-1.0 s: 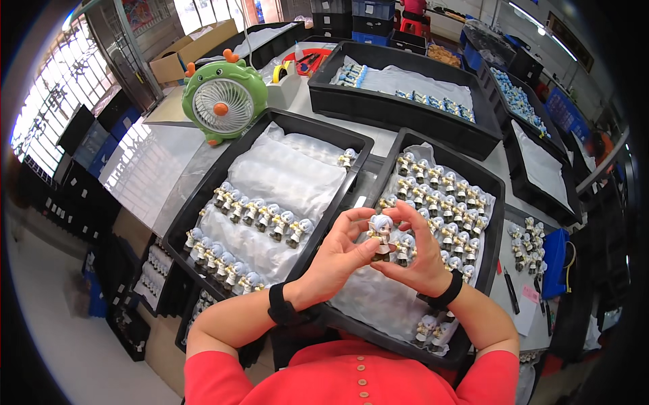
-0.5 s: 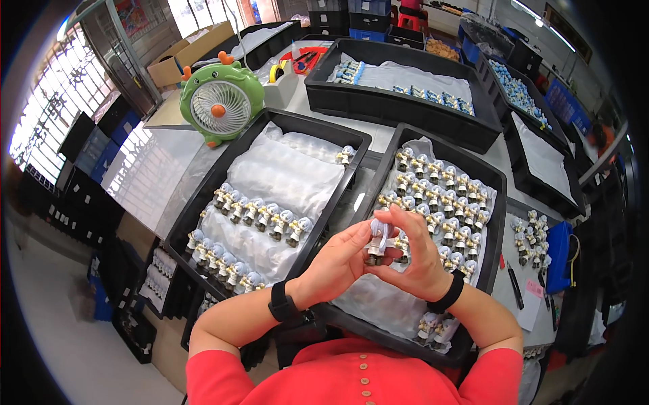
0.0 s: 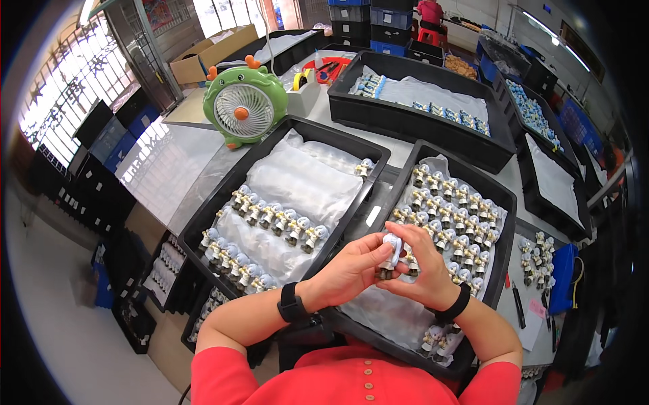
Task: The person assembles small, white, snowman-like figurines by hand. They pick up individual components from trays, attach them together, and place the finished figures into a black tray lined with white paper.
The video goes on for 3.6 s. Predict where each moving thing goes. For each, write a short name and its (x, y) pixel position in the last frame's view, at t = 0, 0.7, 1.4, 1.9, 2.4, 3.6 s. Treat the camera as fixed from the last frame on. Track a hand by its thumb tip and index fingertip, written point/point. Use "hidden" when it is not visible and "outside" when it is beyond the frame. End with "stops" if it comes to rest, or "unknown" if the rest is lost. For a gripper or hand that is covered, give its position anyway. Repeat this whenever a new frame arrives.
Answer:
small white and gold figurine: (388, 255) (351, 160) stops
small white and gold figurine: (410, 261) (410, 261) (410, 261) (416, 262) (413, 249) (393, 250)
left hand: (385, 241)/(402, 236) (353, 161)/(346, 153) (349, 160)/(342, 147) (366, 248)/(376, 234) (404, 265)/(405, 233) (392, 243)/(401, 228)
right hand: (383, 283)/(394, 226) (409, 246)/(428, 198) (416, 238)/(422, 212) (413, 281)/(410, 249) (412, 265)/(412, 231) (398, 273)/(406, 214)

